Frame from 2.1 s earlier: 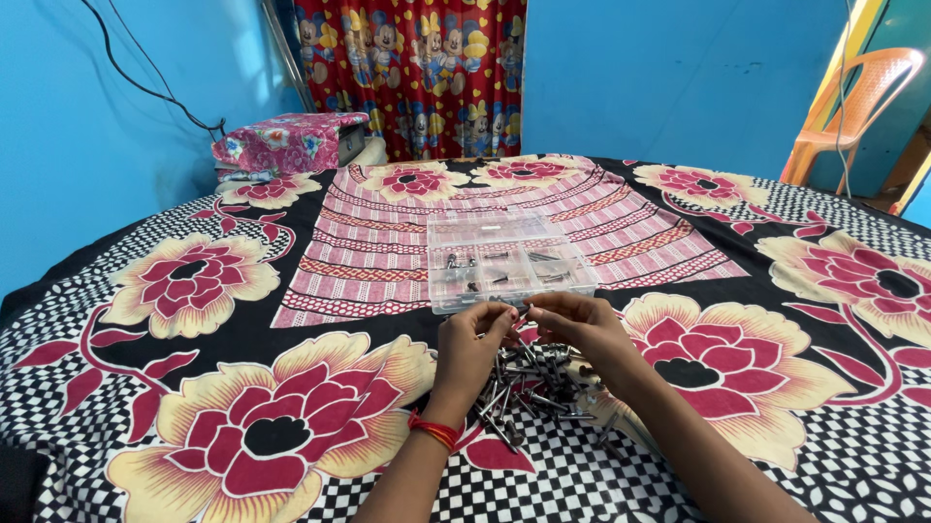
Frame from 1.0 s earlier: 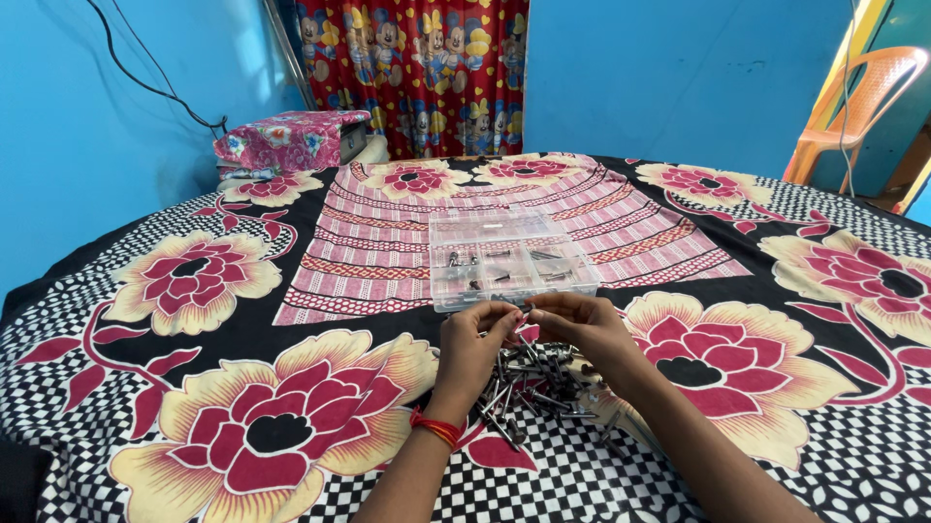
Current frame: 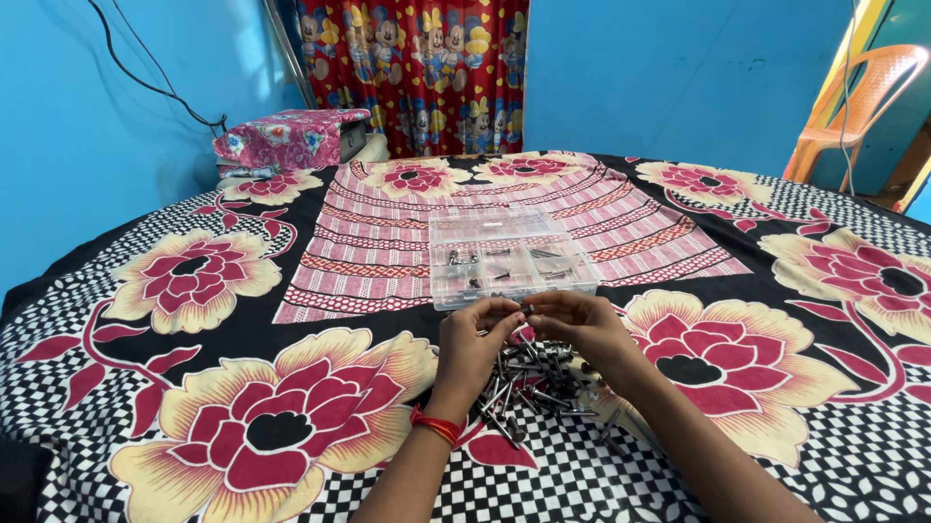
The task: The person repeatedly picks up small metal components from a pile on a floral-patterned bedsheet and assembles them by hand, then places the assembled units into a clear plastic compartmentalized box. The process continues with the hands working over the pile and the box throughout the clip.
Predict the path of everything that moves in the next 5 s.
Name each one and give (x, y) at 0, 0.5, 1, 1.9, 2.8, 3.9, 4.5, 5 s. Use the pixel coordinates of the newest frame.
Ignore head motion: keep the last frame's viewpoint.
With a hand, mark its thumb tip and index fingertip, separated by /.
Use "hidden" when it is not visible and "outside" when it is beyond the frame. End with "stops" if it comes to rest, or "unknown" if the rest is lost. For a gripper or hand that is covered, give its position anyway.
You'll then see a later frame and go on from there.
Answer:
short dark bolt: (527, 309) (525, 317) (553, 272) (469, 281) hidden hidden hidden hidden
small metal nut: (522, 314) (497, 296) (473, 279) hidden hidden hidden hidden hidden
left hand: (520, 316)/(520, 307) (525, 319)/(519, 305) (468, 274)/(465, 269) (454, 291)/(444, 266) (443, 289)/(436, 268) (504, 315)/(509, 302) (502, 305)/(508, 304) (507, 300)/(507, 323)
right hand: (535, 320)/(529, 303) (530, 334)/(519, 322) (556, 285)/(552, 277) (479, 282)/(477, 276) (444, 324)/(460, 318) (528, 305)/(528, 300) stops

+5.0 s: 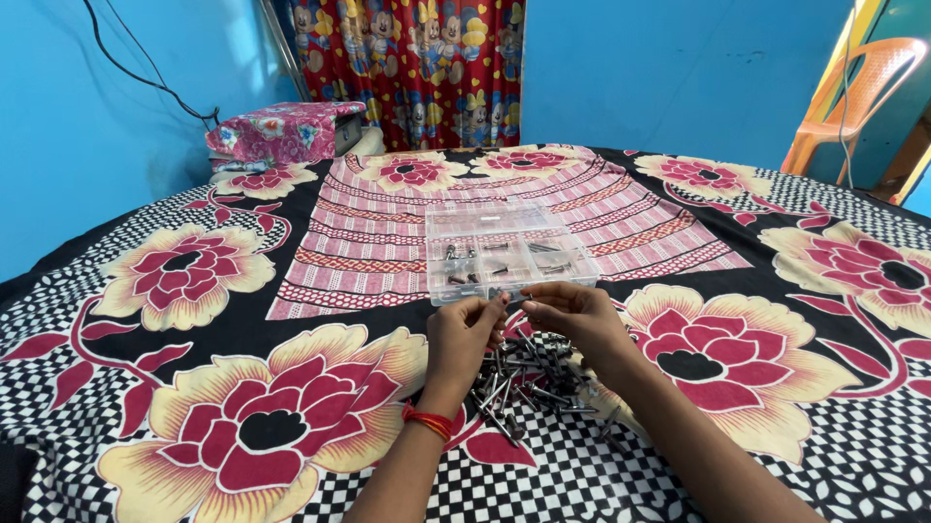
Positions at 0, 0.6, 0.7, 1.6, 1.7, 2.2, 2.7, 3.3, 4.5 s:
short steel bolt: (516, 299) (520, 304) (520, 304) (516, 316) (516, 317) (522, 305) (519, 298) (498, 257) hidden
small metal nut: (506, 299) hidden hidden hidden hidden hidden (506, 301) (468, 251) hidden
left hand: (506, 297)/(506, 321) (510, 314)/(508, 309) (510, 313)/(509, 309) (521, 328)/(517, 314) (522, 328)/(517, 313) (519, 323)/(519, 311) (503, 300)/(508, 307) (470, 251)/(469, 269) (447, 304)/(433, 284)
right hand: (531, 308)/(524, 296) (535, 303)/(528, 290) (536, 304)/(528, 288) (524, 322)/(517, 291) (522, 326)/(513, 296) (526, 310)/(529, 301) (539, 292)/(528, 295) (515, 259)/(515, 256) (592, 386)/(600, 382)

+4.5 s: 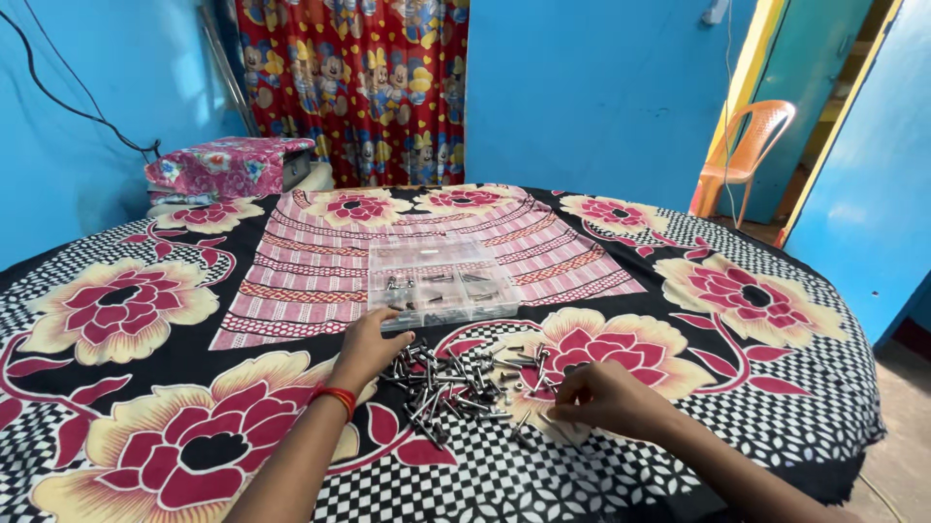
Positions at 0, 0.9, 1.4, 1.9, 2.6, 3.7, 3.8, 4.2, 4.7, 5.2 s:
long silver bolt: hidden (508, 341) (490, 346) (492, 343) (497, 339) (500, 337) (500, 336) (498, 335) (495, 336) (487, 327)
small metal nut: hidden hidden hidden (474, 340) (484, 347) (485, 345) (485, 344) (479, 339) (474, 334) (447, 299)
left hand: (411, 336)/(397, 316) (486, 337)/(492, 323) (475, 350)/(481, 346) (472, 341)/(474, 346) (481, 350)/(481, 356) (484, 353)/(485, 346) (483, 349)/(485, 345) (475, 339)/(483, 341) (474, 331)/(481, 361) (450, 297)/(458, 333)
right hand: (556, 417)/(563, 413) (514, 346)/(513, 356) (502, 353)/(495, 348) (518, 348)/(511, 340) (522, 342)/(516, 330) (521, 337)/(520, 337) (522, 335)/(521, 338) (524, 332)/(519, 334) (524, 333)/(517, 334) (507, 326)/(505, 324)

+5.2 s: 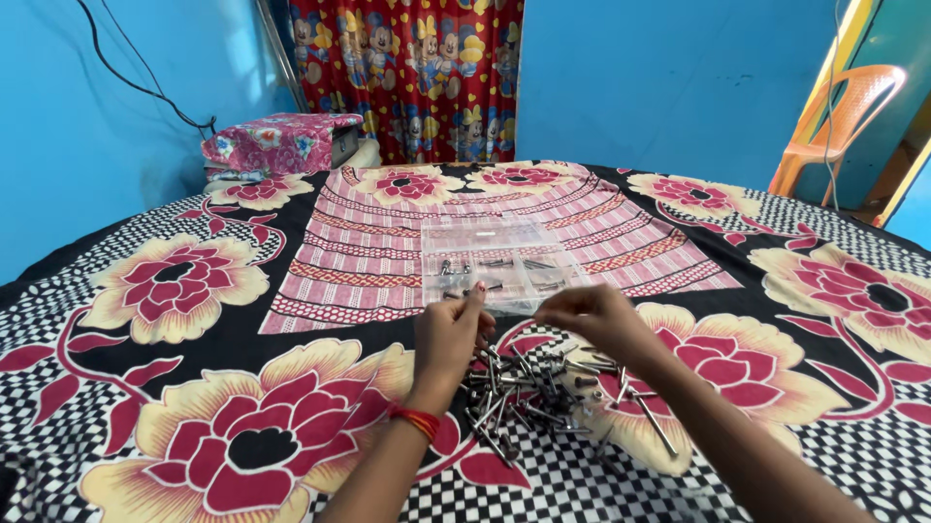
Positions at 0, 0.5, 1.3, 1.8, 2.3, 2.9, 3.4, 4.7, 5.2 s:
long silver bolt: (521, 318) (542, 262) hidden hidden hidden hidden hidden hidden hidden
small steel bolt: hidden hidden hidden (520, 330) (525, 329) (527, 327) (529, 335) (515, 323) (503, 284)
left hand: (484, 286)/(490, 323) (464, 285)/(446, 267) (452, 303)/(438, 287) (509, 328)/(509, 309) (519, 331)/(522, 322) (521, 333)/(523, 319) (534, 346)/(531, 327) (510, 316)/(509, 334) (461, 295)/(449, 282)
right hand: (542, 317)/(539, 315) (550, 262)/(558, 259) (593, 345)/(589, 340) (530, 334)/(531, 332) (537, 335)/(529, 326) (539, 336)/(530, 319) (537, 343)/(532, 314) (527, 332)/(521, 322) (517, 284)/(517, 276)

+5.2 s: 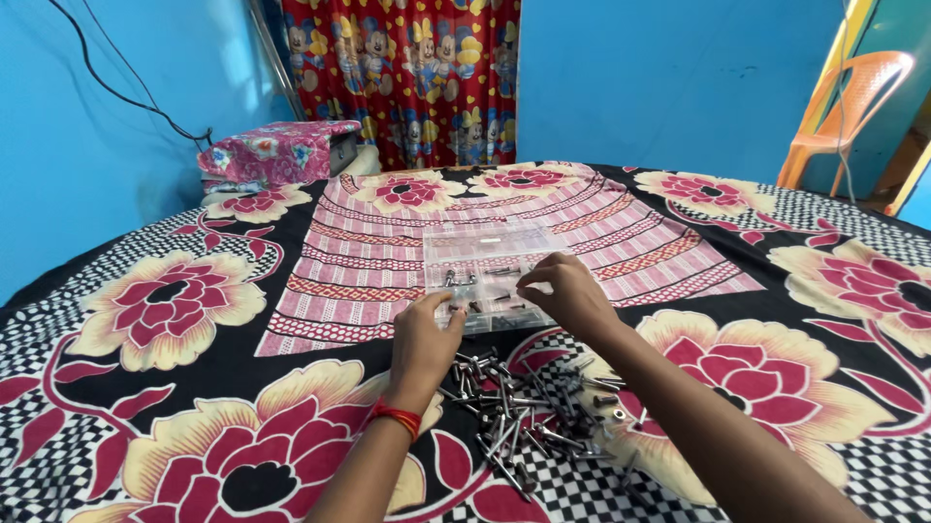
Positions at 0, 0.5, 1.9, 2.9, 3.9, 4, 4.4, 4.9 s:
thin silver bolt: hidden (590, 380) (536, 340) (539, 338) (537, 335) (535, 337) (533, 313) (562, 290)
left hand: (463, 309)/(450, 295) (465, 330)/(453, 311) (525, 344)/(526, 335) (536, 351)/(532, 340) (525, 336)/(527, 342) (525, 333)/(525, 344) (513, 310)/(508, 325) (461, 312)/(455, 302)
right hand: (521, 296)/(520, 287) (584, 369)/(574, 362) (552, 344)/(547, 335) (550, 348)/(546, 320) (554, 331)/(541, 334) (551, 337)/(539, 335) (550, 314)/(549, 311) (577, 289)/(580, 282)

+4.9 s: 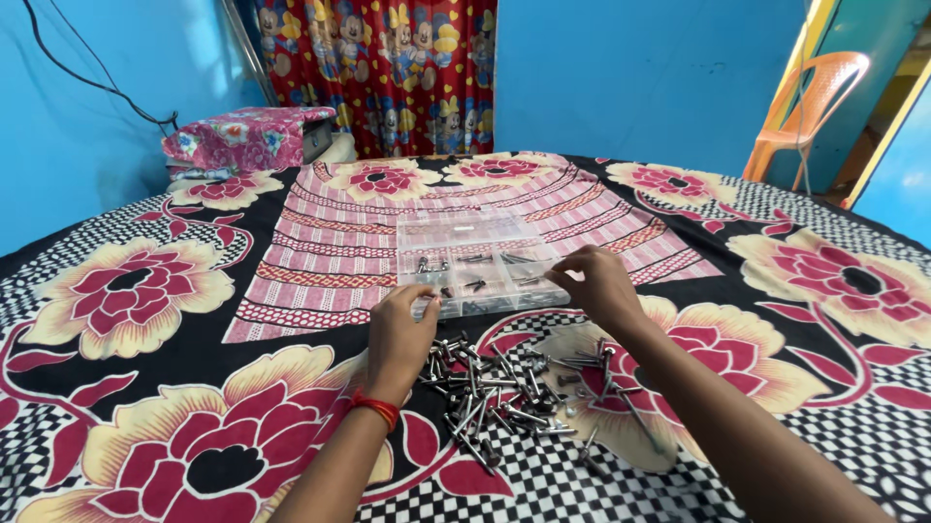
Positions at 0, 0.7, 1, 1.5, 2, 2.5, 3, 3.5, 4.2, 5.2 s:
medium silver bolt: hidden (575, 371) (570, 371) (516, 327) (506, 332) (505, 329) (512, 334) (512, 337) (507, 327) (508, 327)
left hand: (436, 299)/(430, 290) (443, 324)/(426, 298) (447, 322)/(426, 296) (509, 337)/(512, 319) (494, 340)/(497, 330) (493, 331)/(496, 334) (502, 347)/(505, 330) (521, 358)/(519, 343) (495, 323)/(493, 333) (495, 337)/(493, 326)
right hand: (549, 276)/(553, 270) (601, 368)/(593, 360) (585, 371)/(591, 366) (520, 332)/(518, 329) (530, 336)/(520, 327) (524, 340)/(516, 327) (524, 342)/(520, 306) (522, 345)/(519, 311) (527, 330)/(518, 324) (523, 338)/(517, 325)

